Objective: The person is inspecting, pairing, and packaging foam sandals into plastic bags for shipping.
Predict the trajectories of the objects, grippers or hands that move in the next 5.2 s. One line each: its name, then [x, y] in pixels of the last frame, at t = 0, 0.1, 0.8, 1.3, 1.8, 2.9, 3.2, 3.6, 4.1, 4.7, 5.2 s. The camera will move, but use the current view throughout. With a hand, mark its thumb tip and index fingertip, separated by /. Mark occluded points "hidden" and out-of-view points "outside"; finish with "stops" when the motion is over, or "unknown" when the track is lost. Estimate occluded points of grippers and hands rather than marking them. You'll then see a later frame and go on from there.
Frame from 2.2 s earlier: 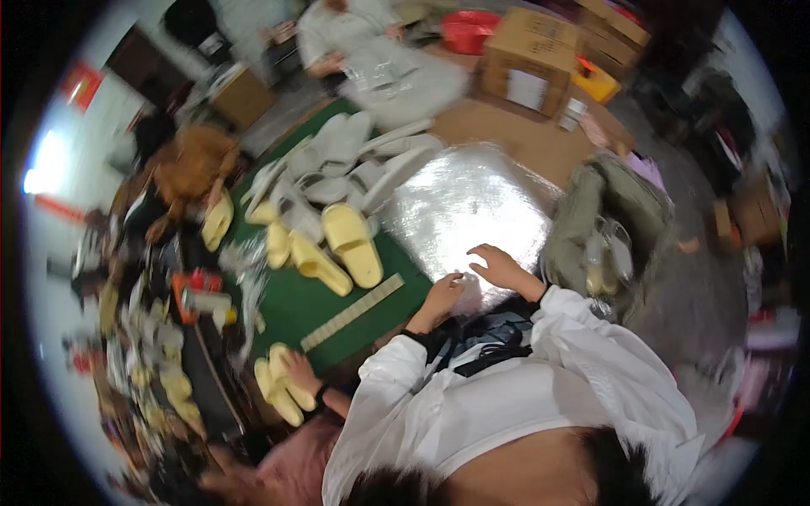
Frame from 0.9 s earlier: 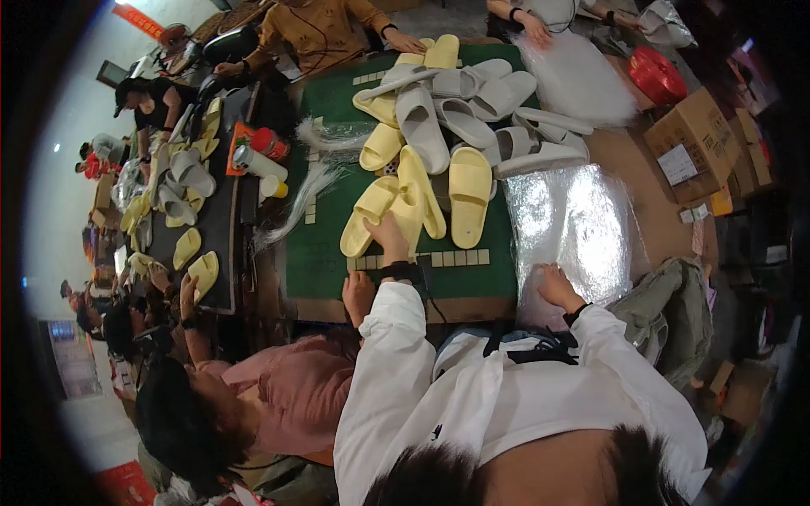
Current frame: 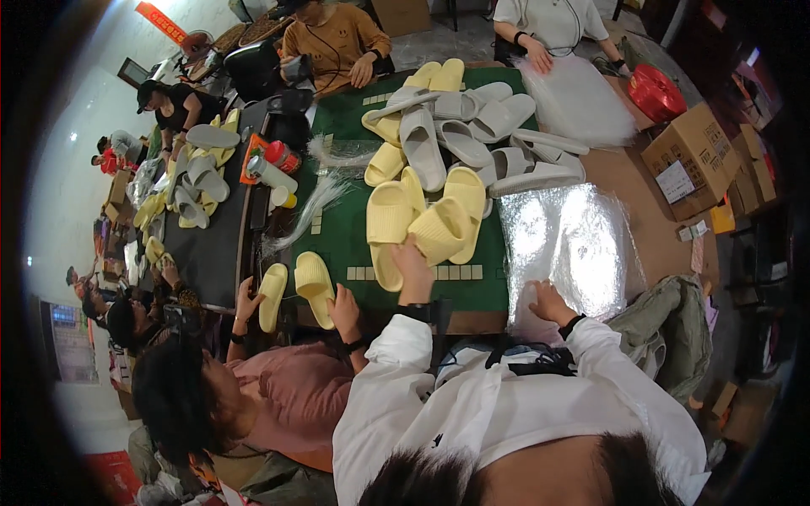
pair of yellow foam sandals: [414, 230] [444, 234] [607, 254] [574, 261] [575, 250] [601, 333] [607, 331] [600, 337] [610, 340] [588, 338] [600, 295]
left hand: [415, 234]/[411, 228] [440, 235]/[432, 229] [573, 260]/[575, 262] [549, 334]/[551, 327] [539, 338]/[543, 330] [546, 313]/[543, 310] [551, 292]/[555, 290] [557, 278]/[553, 277] [544, 321]/[541, 316] [544, 299]/[553, 288] [566, 320]/[591, 301]
right hand: [530, 307]/[536, 281] [529, 305]/[534, 279] [617, 254]/[621, 241] [558, 283]/[556, 275] [560, 262]/[565, 256] [616, 348]/[605, 343] [621, 347]/[611, 343] [616, 354]/[605, 343] [628, 358]/[618, 353] [602, 343]/[591, 341] [594, 312]/[594, 305]

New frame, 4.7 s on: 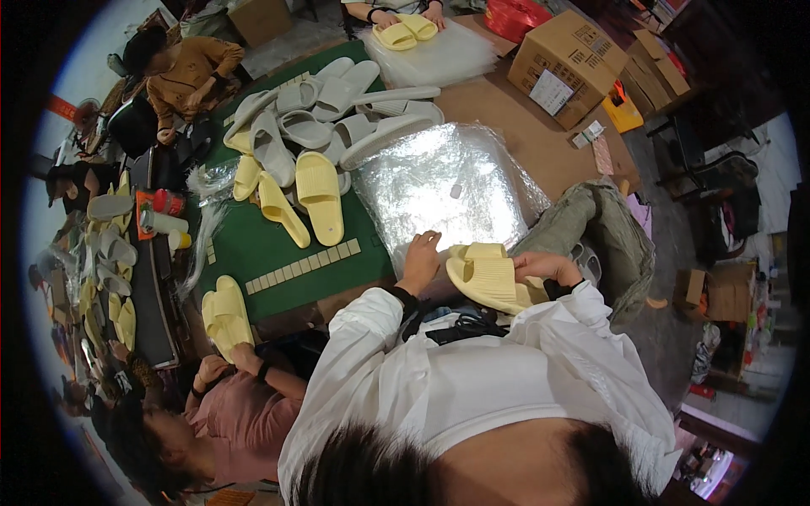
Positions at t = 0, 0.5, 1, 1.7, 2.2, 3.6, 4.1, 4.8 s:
pair of yellow foam sandals: [490, 277] [488, 229] [449, 190] [432, 182] [485, 191] [514, 127] stops
pair of yellow foam sandals: [305, 202] [305, 202] [305, 202] [305, 202] [305, 202] [301, 195] [307, 195] [459, 203]
clear plastic bag: [440, 202] [445, 198] [442, 197] [441, 188] [481, 197] [518, 136] stops
left hand: [434, 252]/[439, 237] [460, 265]/[479, 239] [459, 240]/[470, 213] [453, 241]/[441, 206] [476, 224]/[466, 197] [304, 198]/[300, 193] [305, 197]/[315, 193] [449, 263]/[448, 252]
right hand: [511, 278]/[500, 279] [494, 248]/[492, 241] [462, 216]/[462, 212] [457, 238]/[448, 214] [521, 143]/[512, 152] [421, 277]/[419, 247] [418, 268]/[421, 239] [487, 195]/[494, 173]

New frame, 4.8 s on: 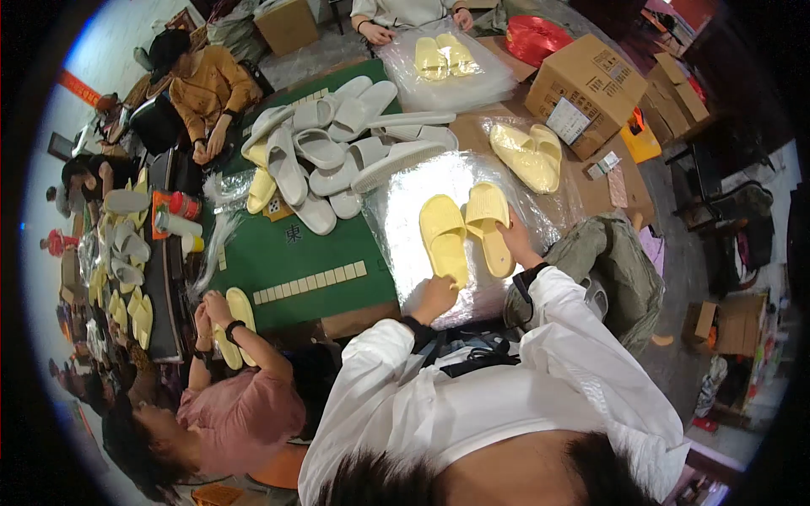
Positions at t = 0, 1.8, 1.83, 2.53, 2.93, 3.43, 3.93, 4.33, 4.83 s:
pair of yellow foam sandals: [466, 233] [477, 256] [475, 254] [422, 228] [420, 230] [425, 233] [474, 235] [528, 144] [517, 146]
clear plastic bag: [458, 234] [450, 230] [449, 230] [433, 236] [431, 237] [426, 238] [473, 232] [533, 150] [522, 158]
left hand: [452, 291]/[453, 279] [475, 305]/[476, 270] [478, 305]/[478, 269] [463, 282]/[456, 243] [450, 291]/[449, 253] [387, 270]/[389, 255] [380, 282]/[376, 266] [376, 286]/[375, 268] [378, 290]/[376, 276]
right hand: [496, 225]/[504, 202] [485, 284]/[483, 273] [481, 281]/[479, 271] [462, 256]/[450, 244] [449, 268]/[442, 259] [447, 264]/[439, 262] [520, 181]/[509, 183] [553, 116]/[552, 117] [441, 283]/[443, 265]

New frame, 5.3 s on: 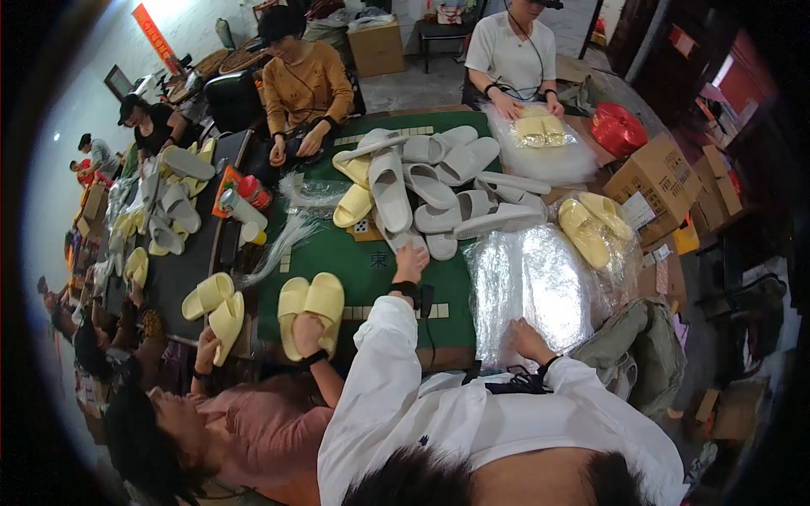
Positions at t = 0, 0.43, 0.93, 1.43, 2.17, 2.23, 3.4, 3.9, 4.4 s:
pair of gray foam sandals: [409, 187] [406, 185] [410, 168] [528, 216] [594, 352] stops
left hand: [409, 239]/[412, 242] [395, 208]/[395, 209] [410, 192]/[414, 192] [503, 275]/[504, 267] [568, 287]/[581, 257] [597, 308]/[610, 269] unknown
right hand: [511, 342]/[515, 322] [515, 349]/[529, 331] [510, 347]/[515, 335] [507, 346]/[513, 333] [512, 347]/[511, 337] [512, 346]/[511, 339] [555, 341]/[563, 327] [499, 349]/[511, 337] [500, 349]/[508, 339]

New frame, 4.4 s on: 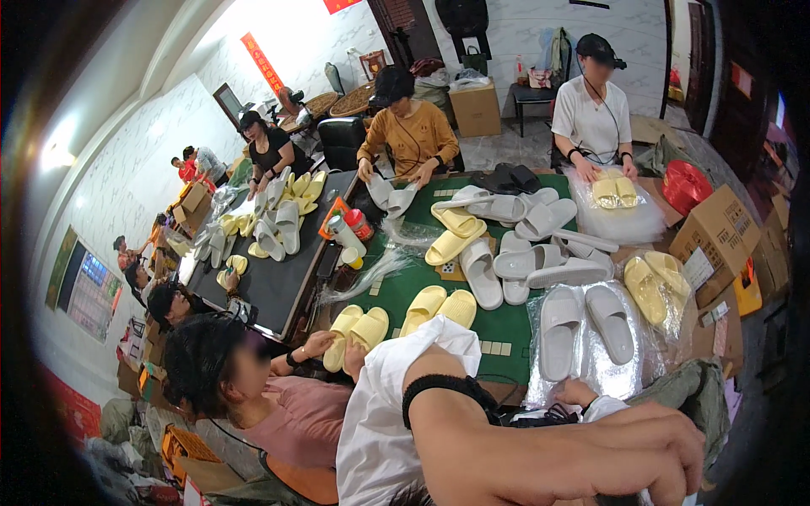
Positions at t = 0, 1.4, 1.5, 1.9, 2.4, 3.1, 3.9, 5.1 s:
pair of gray foam sandals: [583, 326] [583, 326] [583, 326] [583, 326] [583, 326] [583, 326] [584, 355] [538, 322]
clear plastic bag: [586, 348] [586, 348] [586, 348] [586, 348] [586, 348] [586, 348] [586, 348] [563, 341]
left hand: outside [550, 503]/outside [537, 486]/outside [551, 493]/outside outside unknown
right hand: [555, 396]/[565, 389] [501, 394]/[520, 379] [535, 395]/[555, 376] [557, 399]/[574, 381] [553, 395]/[556, 392] [556, 396]/[566, 382] [595, 331]/[610, 321] [614, 310]/[615, 302]

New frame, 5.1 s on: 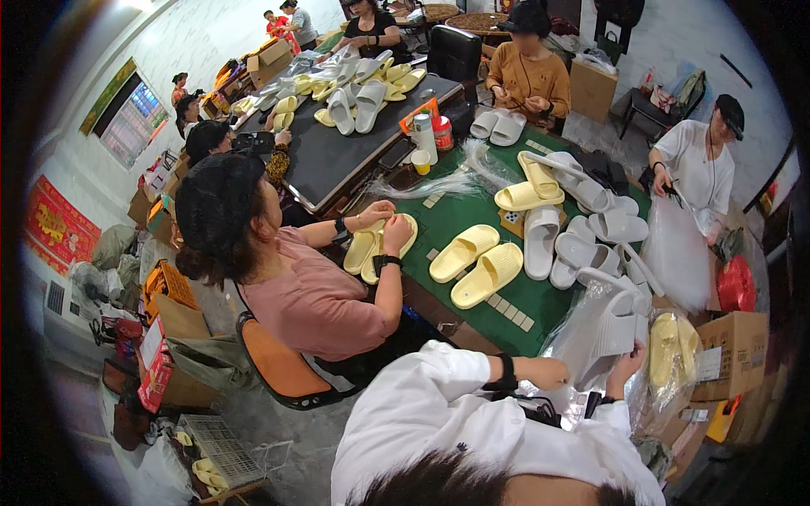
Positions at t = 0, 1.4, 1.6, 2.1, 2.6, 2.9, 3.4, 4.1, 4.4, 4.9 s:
pair of gray foam sandals: [607, 324] [696, 375] [667, 390] [640, 405] [616, 394] [615, 377] [615, 373] [626, 367] [662, 437] outside
clear plastic bag: [585, 348] [599, 360] [599, 360] [599, 357] [604, 362] [615, 354] [613, 351] [619, 363] [626, 396] outside
left hand: [561, 386]/[565, 383] [558, 379]/[570, 364] [550, 392]/[569, 381] [551, 382]/[564, 368] [572, 341]/[567, 341] [576, 328]/[579, 328] [569, 352]/[581, 342] [567, 417]/[586, 422] [621, 399]/[622, 401] [617, 491]/[639, 477]
right hand: [628, 345]/[633, 339] [687, 403]/[690, 391] [659, 414]/[662, 406] [622, 422]/[627, 418] [598, 404]/[596, 401] [593, 388]/[592, 385] [580, 386]/[590, 377] [602, 382]/[618, 377] [605, 398]/[623, 386] outside

